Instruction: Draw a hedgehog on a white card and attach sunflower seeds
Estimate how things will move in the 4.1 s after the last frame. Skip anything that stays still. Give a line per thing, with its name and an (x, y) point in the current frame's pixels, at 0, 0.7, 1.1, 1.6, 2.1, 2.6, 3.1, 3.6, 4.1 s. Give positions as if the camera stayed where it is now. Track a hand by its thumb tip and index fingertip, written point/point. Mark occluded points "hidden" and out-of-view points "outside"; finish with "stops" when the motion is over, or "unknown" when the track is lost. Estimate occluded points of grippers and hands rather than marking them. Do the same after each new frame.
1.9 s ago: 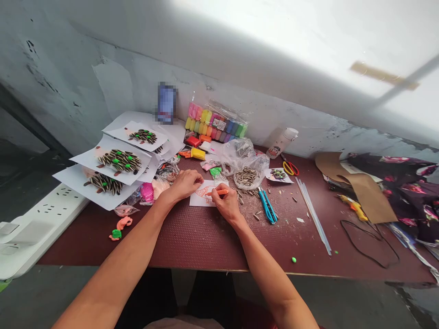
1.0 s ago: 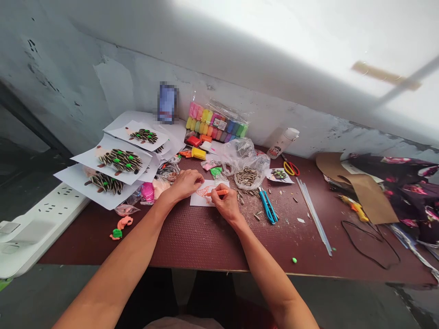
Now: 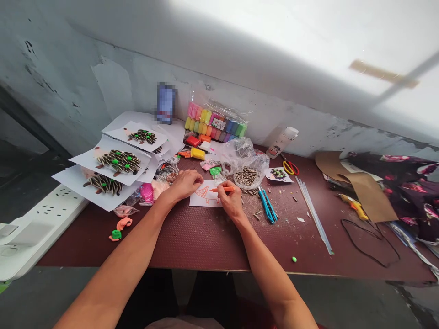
orange marker pen: (221, 189) (229, 183) (232, 182) (235, 180) (229, 183) (233, 180) (226, 182) (227, 185) (223, 187)
right hand: (218, 185)/(218, 192) (224, 181)/(221, 183) (228, 176)/(226, 188) (232, 174)/(227, 176) (223, 179)/(215, 179) (228, 176)/(223, 178) (217, 178)/(222, 186) (224, 179)/(223, 188) (219, 183)/(218, 192)

